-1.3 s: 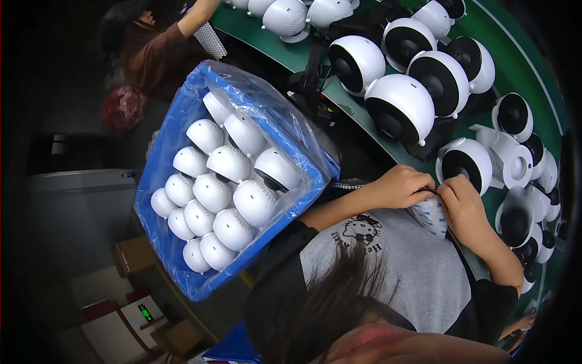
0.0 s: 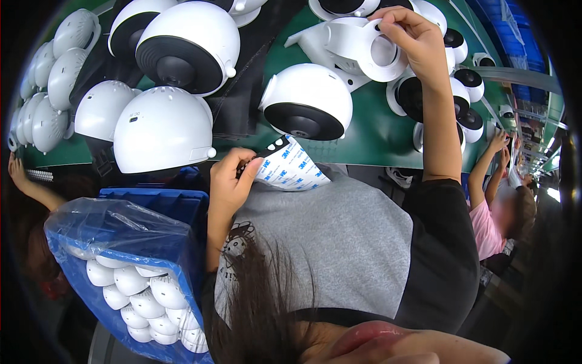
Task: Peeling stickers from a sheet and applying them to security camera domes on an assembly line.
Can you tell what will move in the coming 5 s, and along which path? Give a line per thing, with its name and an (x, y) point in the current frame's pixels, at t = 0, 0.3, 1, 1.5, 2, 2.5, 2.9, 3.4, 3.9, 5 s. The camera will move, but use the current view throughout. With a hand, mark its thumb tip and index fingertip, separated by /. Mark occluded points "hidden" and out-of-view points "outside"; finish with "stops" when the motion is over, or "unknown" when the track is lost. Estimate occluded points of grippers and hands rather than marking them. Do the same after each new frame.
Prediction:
3M sticker sheet: (289, 167) (289, 166) (291, 166) (278, 184) (274, 161) (274, 156) (273, 156) (273, 156) (274, 156) (284, 182)
left hand: (259, 160)/(252, 158) (258, 160)/(251, 159) (262, 156)/(255, 155) (257, 165)/(249, 166) (235, 157)/(229, 157) (238, 154)/(232, 154) (237, 154)/(232, 154) (237, 154)/(231, 154) (237, 154)/(232, 154) (269, 155)/(260, 153)
right hand: (386, 28)/(381, 23) (386, 27)/(385, 24) (372, 41)/(375, 22) (279, 170)/(273, 160) (380, 85)/(386, 76) (398, 76)/(398, 73) (396, 76)/(397, 72) (395, 75)/(396, 72) (393, 74)/(396, 74) (285, 163)/(256, 154)

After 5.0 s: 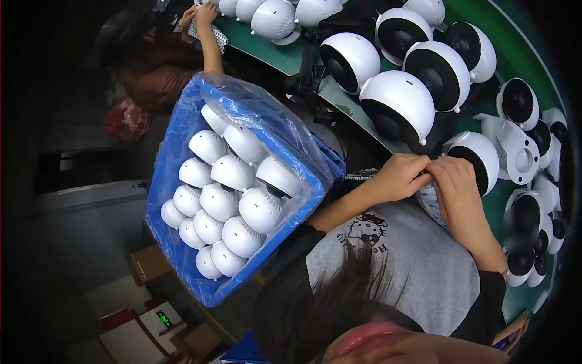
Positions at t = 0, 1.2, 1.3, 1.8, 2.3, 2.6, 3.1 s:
3M sticker sheet: (431, 200) (431, 201) (430, 202) (440, 190) (437, 193) (431, 194) (431, 193)
left hand: (431, 177)/(426, 172) (429, 183)/(426, 177) (428, 182)/(424, 177) (422, 169)/(421, 165) (415, 172)/(415, 166) (408, 166)/(408, 161) (407, 165)/(406, 159)
right hand: (444, 187)/(437, 166) (450, 185)/(449, 174) (451, 184)/(449, 175) (521, 174)/(522, 171) (518, 175)/(517, 170) (511, 173)/(509, 171) (511, 169)/(510, 169)

